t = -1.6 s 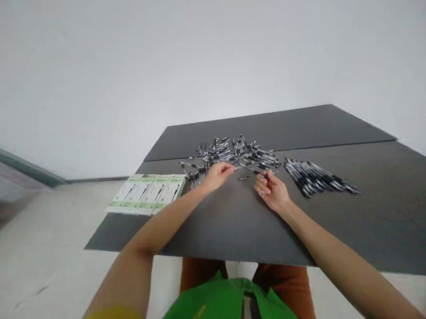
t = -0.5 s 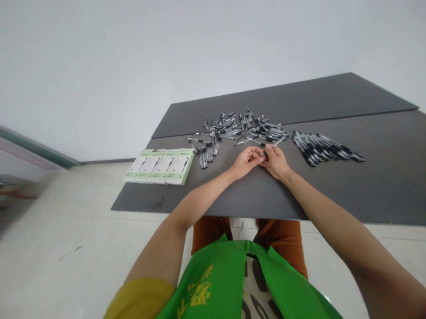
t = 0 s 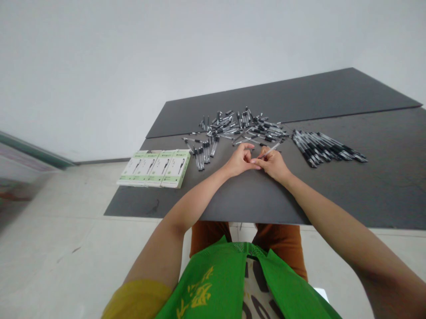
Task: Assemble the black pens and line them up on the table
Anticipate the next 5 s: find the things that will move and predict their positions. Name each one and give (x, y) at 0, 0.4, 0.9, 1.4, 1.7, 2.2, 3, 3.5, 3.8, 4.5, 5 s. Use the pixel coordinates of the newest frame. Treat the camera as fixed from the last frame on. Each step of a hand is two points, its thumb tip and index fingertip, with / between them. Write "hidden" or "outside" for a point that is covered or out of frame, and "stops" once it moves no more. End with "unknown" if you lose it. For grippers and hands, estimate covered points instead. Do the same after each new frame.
black pen with clear barrel: (268, 152) (268, 149) (267, 148) (268, 148) (268, 148) (266, 149) (269, 148) (276, 147) (275, 147) (270, 150) (262, 155)
left hand: (261, 168)/(254, 147) (258, 161)/(256, 145) (253, 166)/(251, 166) (256, 166)/(255, 169) (256, 162)/(252, 154) (253, 163)/(254, 167) (254, 158)/(252, 158) (243, 145)/(246, 144) (247, 155)/(248, 152) (251, 161)/(250, 159) (251, 164)/(247, 163)
right hand: (249, 161)/(261, 161) (249, 157)/(258, 157) (249, 158)/(259, 158) (251, 156)/(257, 158) (251, 155)/(257, 157) (251, 155)/(257, 158) (256, 149)/(260, 153) (271, 138)/(270, 146) (272, 139)/(268, 147) (259, 146)/(262, 151) (248, 159)/(255, 160)

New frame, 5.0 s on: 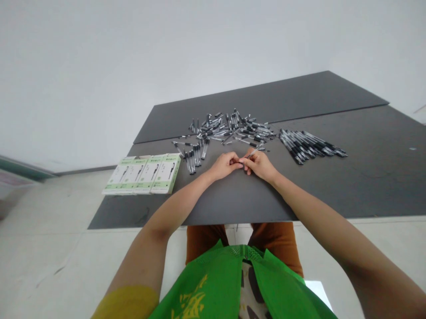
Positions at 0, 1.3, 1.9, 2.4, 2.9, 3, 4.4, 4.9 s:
black pen with clear barrel: hidden hidden hidden hidden (241, 123) (252, 125) (314, 128) (264, 142)
thin pen refill: hidden hidden hidden hidden hidden hidden (227, 138) (238, 148)
left hand: (242, 165)/(238, 164) (238, 161)/(243, 156) (237, 161)/(243, 156) (238, 161)/(243, 156) (238, 161)/(243, 157) (238, 161)/(244, 158) (219, 145)/(223, 145) (228, 153)/(232, 152)

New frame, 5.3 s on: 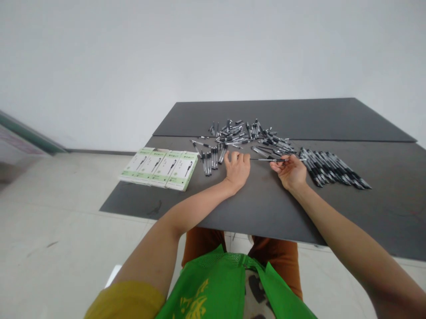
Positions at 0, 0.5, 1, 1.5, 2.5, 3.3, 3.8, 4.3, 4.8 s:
black pen with clear barrel: (289, 159) (291, 161) (293, 160) (289, 159) (300, 159) (302, 159) (299, 158) (290, 165) (288, 165)
left hand: (247, 161)/(251, 161) (247, 162)/(249, 162) (247, 163)/(249, 164) (245, 163)/(251, 163) (236, 155)/(230, 142) (259, 142)/(264, 141) (265, 150)/(265, 150) (277, 172)/(273, 177) (277, 170)/(273, 178)
right hand: (291, 154)/(284, 158) (290, 154)/(285, 159) (290, 155)/(285, 159) (287, 151)/(283, 159) (305, 147)/(302, 156) (317, 151)/(313, 157) (303, 150)/(294, 156) (289, 156)/(283, 165) (285, 160)/(278, 166)

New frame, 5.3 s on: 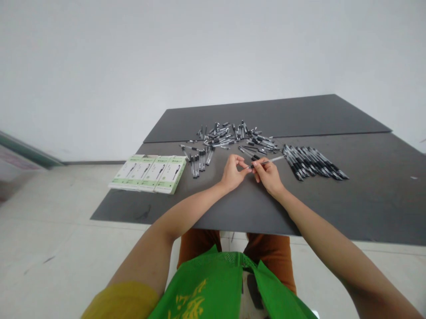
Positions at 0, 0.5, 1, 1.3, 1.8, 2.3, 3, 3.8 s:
left hand: (249, 169)/(243, 162) (249, 171)/(250, 167) (250, 174)/(252, 172) (249, 177)/(244, 174) (248, 172)/(251, 176) (249, 173)/(249, 179) (244, 168)/(245, 170) (220, 154)/(227, 148)
right hand: (252, 162)/(255, 166) (254, 161)/(256, 164) (248, 166)/(250, 170) (246, 169)/(247, 172) (248, 167)/(249, 172) (247, 166)/(249, 171) (250, 161)/(253, 168) (259, 158)/(263, 161)

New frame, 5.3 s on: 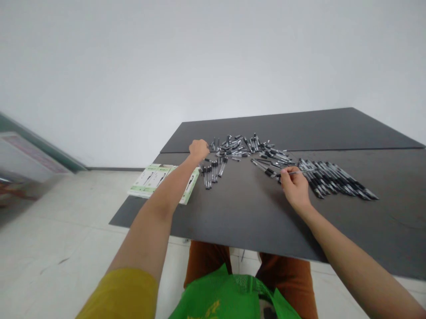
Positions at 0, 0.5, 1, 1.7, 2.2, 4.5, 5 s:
black pen with clear barrel: (292, 173) (298, 170) (294, 175) (289, 182) (285, 185) (360, 181) (361, 186)
left hand: (206, 150)/(205, 148) (208, 155)/(209, 156) (218, 150)/(224, 145) (269, 179)/(263, 180) (268, 179)/(263, 181) (272, 194)/(278, 188) (273, 196)/(279, 190)

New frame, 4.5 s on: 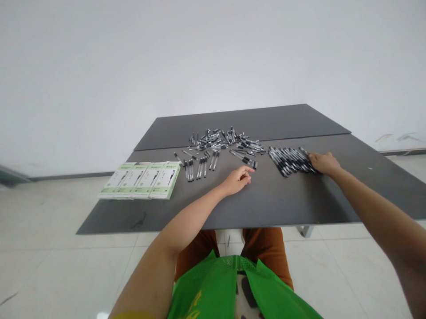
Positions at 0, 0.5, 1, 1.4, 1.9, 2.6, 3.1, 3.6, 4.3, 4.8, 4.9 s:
black pen with clear barrel: hidden hidden (244, 156) (241, 156) (260, 156) (282, 155) (293, 151) (257, 153) (260, 161) stops
thin pen refill: hidden hidden hidden hidden hidden hidden (239, 131) (245, 155) hidden hidden hidden
left hand: (250, 178)/(254, 173) (250, 180)/(255, 174) (251, 180)/(255, 175) (248, 178)/(253, 176) (229, 164)/(230, 163) (247, 152)/(246, 153) (238, 138)/(237, 135) (238, 165)/(242, 157) (241, 166)/(250, 164) (240, 166)/(246, 168) (239, 165)/(244, 166)

